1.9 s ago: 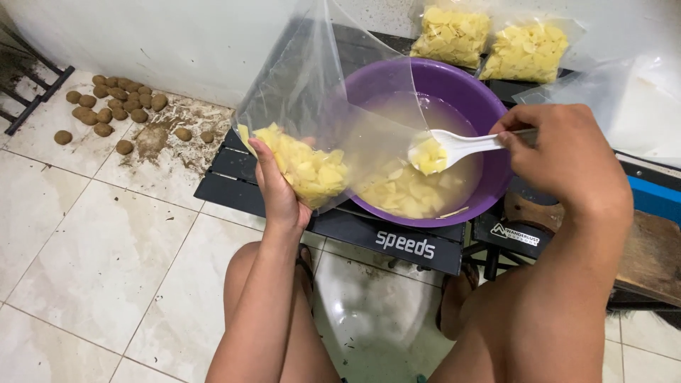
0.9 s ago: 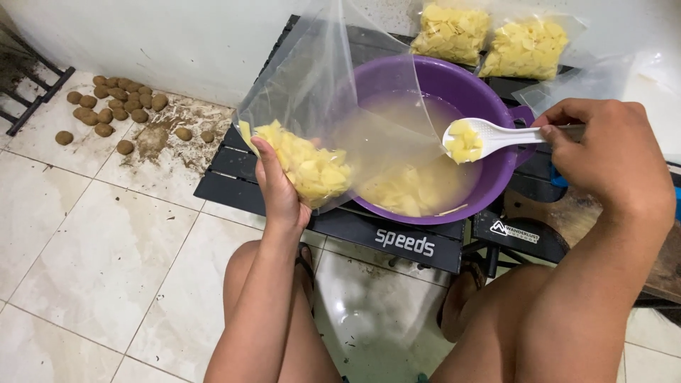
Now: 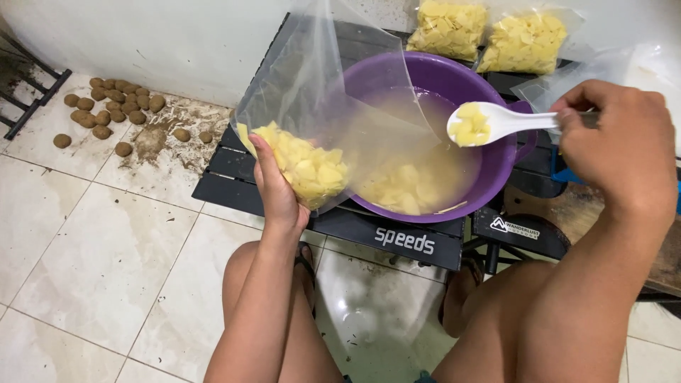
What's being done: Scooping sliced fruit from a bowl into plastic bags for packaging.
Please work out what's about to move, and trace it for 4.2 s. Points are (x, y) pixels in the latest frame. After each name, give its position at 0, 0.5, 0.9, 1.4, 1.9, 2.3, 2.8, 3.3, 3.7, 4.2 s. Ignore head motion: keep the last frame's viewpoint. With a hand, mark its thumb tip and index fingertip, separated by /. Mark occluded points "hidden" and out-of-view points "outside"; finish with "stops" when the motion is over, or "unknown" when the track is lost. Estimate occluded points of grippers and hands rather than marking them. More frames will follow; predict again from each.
clear plastic bag partly filled with yellow slices: (316, 120) (340, 136) (367, 159) (474, 240) (479, 254) (471, 252) (461, 238) (474, 250) (469, 254) (440, 199)
white plastic rice spoon: (503, 122) (512, 101) (483, 142) (478, 200) (475, 206) (458, 201) (454, 192) (479, 200) (491, 205) (463, 161)
left hand: (249, 144)/(293, 135) (267, 146)/(293, 147) (293, 156)/(311, 154) (363, 216)/(403, 207) (377, 244)/(420, 241) (371, 251)/(437, 249) (364, 240)/(415, 225) (364, 251)/(401, 229) (358, 256)/(394, 225) (346, 212)/(358, 198)
right hand: (578, 122)/(570, 112) (569, 116)/(580, 95) (544, 160)/(552, 125) (547, 204)/(534, 177) (518, 202)/(517, 179) (492, 201)/(493, 177) (490, 173)/(493, 160) (537, 196)/(535, 154) (557, 205)/(563, 157) (530, 166)/(528, 135)

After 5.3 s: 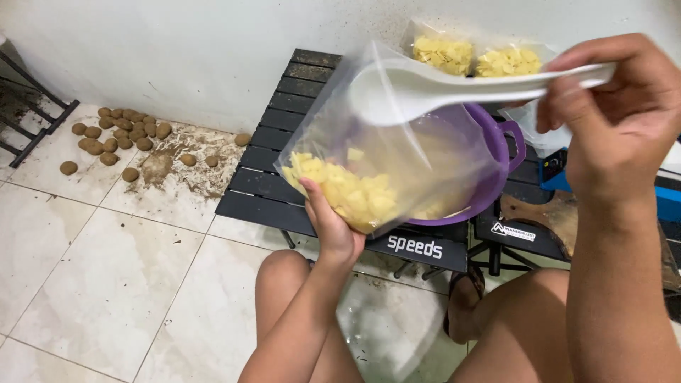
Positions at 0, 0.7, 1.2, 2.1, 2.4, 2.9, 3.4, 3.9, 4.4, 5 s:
clear plastic bag partly filled with yellow slices: (372, 160) (325, 141) (301, 128) (365, 93) (391, 94) (377, 102) (377, 105) (389, 112) (387, 109) (394, 108)
white plastic rice spoon: (468, 90) (476, 191) (467, 194) outside (504, 74) (450, 94) (446, 102) (428, 127) (427, 132) (436, 128)
left hand: (302, 185)/(334, 164) (271, 165)/(302, 144) (270, 149)/(296, 127) (329, 97)/(328, 98) (355, 99)/(347, 85) (358, 116)/(336, 97) (349, 114)/(333, 95) (360, 117)/(343, 85) (362, 119)/(342, 80) (373, 123)/(349, 79)
right hand: (555, 79)/(565, 65) (486, 216)/(486, 210) (478, 204)/(477, 197) outside (578, 46)/(579, 41) (487, 78)/(485, 72) (499, 78)/(499, 73) (474, 103)/(474, 96) (467, 120)/(471, 103) (476, 119)/(486, 97)

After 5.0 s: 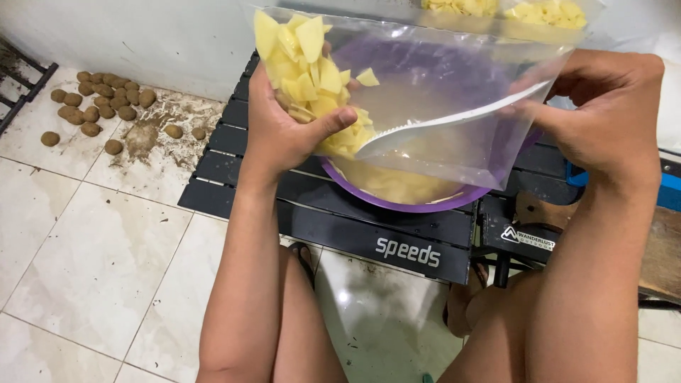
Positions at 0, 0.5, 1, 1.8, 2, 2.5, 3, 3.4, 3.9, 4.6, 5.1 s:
clear plastic bag partly filled with yellow slices: (388, 94) (397, 93) (397, 94) (390, 91) (389, 92) (388, 92) (388, 91) (377, 88) (356, 90) (335, 106) (332, 114)
white plastic rice spoon: (447, 119) (447, 116) (445, 118) (430, 115) (430, 115) (431, 115) (429, 114) (434, 115) (517, 52) (433, 103) (402, 129)
left hand: (356, 117)/(322, 50) (366, 113)/(330, 53) (367, 115)/(331, 54) (361, 108)/(323, 52) (359, 109)/(323, 50) (358, 109)/(323, 57) (357, 108)/(319, 58) (341, 104)/(307, 48) (309, 115)/(283, 88) (297, 152)/(277, 126) (282, 163)/(275, 127)
right hand: (505, 110)/(523, 80) (501, 105)/(520, 75) (499, 108)/(517, 77) (482, 104)/(496, 79) (482, 105)/(496, 80) (484, 105)/(499, 79) (481, 102)/(496, 78) (495, 104)/(510, 77) (650, 30)/(631, 16) (501, 81)/(498, 77) (460, 117)/(460, 103)

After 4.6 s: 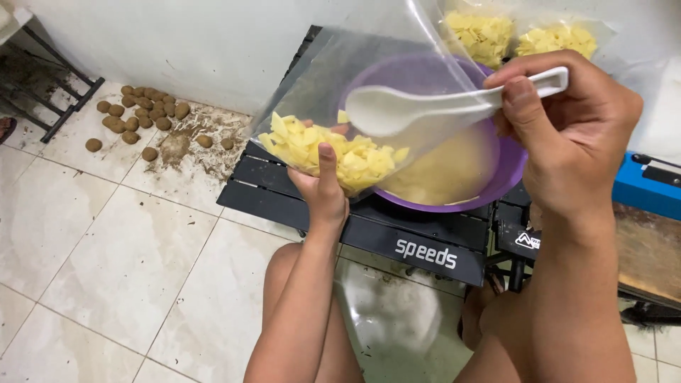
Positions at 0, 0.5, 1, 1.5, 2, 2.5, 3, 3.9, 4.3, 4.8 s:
clear plastic bag partly filled with yellow slices: (360, 112) (356, 119) (316, 111) (316, 109) (324, 109) (317, 106) (311, 108) (312, 108) (309, 108) (304, 112)
white plastic rice spoon: (447, 103) (420, 126) (570, 35) (457, 124) (427, 124) (425, 155) (427, 168) (433, 160) (436, 154) (443, 137)
left hand: (327, 149)/(308, 129) (313, 159)/(304, 131) (268, 154)/(286, 116) (261, 158)/(304, 106) (269, 175)/(300, 113) (274, 160)/(300, 114) (269, 156)/(293, 114) (272, 153)/(296, 113) (277, 139)/(301, 113) (273, 144)/(301, 111)
right hand: (501, 84)/(499, 82) (469, 114)/(469, 104) (673, 68)/(650, 69) (473, 126)/(474, 115) (456, 135)/(449, 132) (457, 158)/(449, 164) (461, 166)/(452, 180) (476, 147)/(467, 157) (482, 142)/(472, 153) (506, 133)/(483, 127)

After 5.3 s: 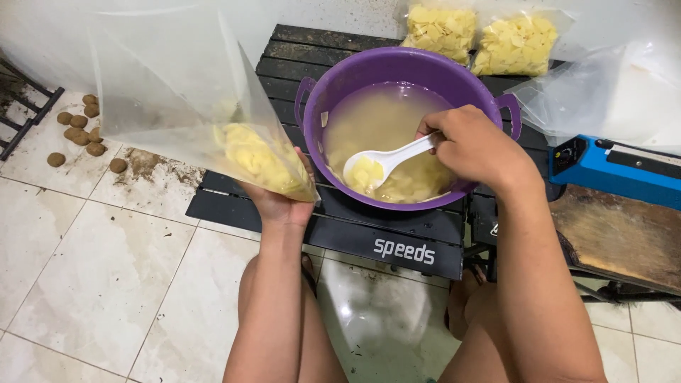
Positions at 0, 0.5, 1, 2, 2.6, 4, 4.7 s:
clear plastic bag partly filled with yellow slices: (213, 117) (265, 113) (261, 114) (283, 116) (288, 122) (433, 210) (418, 196)
white plastic rice spoon: (394, 159) (411, 149) (414, 143) (404, 181) (433, 149) (482, 146) (431, 146)
left hand: (229, 162)/(260, 140) (215, 173)/(257, 118) (217, 172)/(254, 118) (233, 154)/(251, 129) (242, 156)/(257, 130) (308, 202)/(369, 180) (311, 216)/(351, 182)
right hand: (440, 139)/(431, 152) (473, 134)/(449, 129) (473, 124)/(453, 120) (467, 182)/(436, 165) (491, 124)/(466, 126) (548, 99)/(539, 97) (470, 117)/(471, 105)

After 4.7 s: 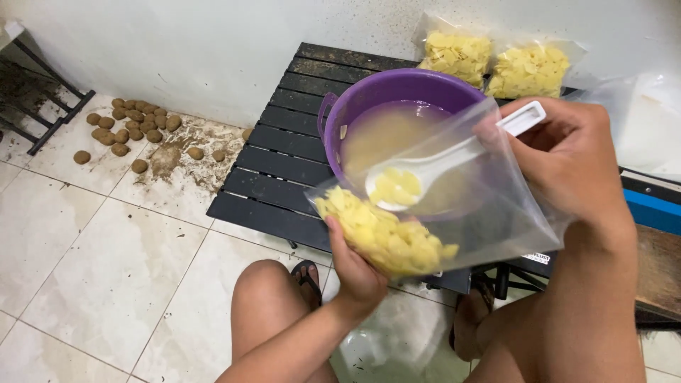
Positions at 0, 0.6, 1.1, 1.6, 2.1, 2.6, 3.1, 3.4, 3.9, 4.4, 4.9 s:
clear plastic bag partly filled with yellow slices: (431, 207) (426, 137) (417, 109) (412, 111) (413, 115) (413, 112) (415, 113) (409, 120) (400, 106) (401, 112) (402, 112)
white plastic rice spoon: (447, 160) (452, 83) (412, 20) (390, 30) (385, 38) (383, 44) (402, 38) (399, 37) outside (394, 49) (404, 30)
left hand: (328, 220)/(366, 191) (332, 134)/(373, 126) (338, 125)/(378, 101) (333, 130)/(368, 104) (332, 134)/(362, 110) (332, 135)/(369, 114) (333, 132)/(374, 107) (335, 132)/(371, 108) (324, 123)/(362, 100) (323, 120)/(365, 98) (319, 126)/(351, 103)
right hand: (485, 135)/(486, 124) (493, 47)/(498, 49) outside outside/(412, 1) outside (397, 0)/(401, 4) outside/(420, 3) (400, 12)/outside outside (417, 29)/(419, 17) outside

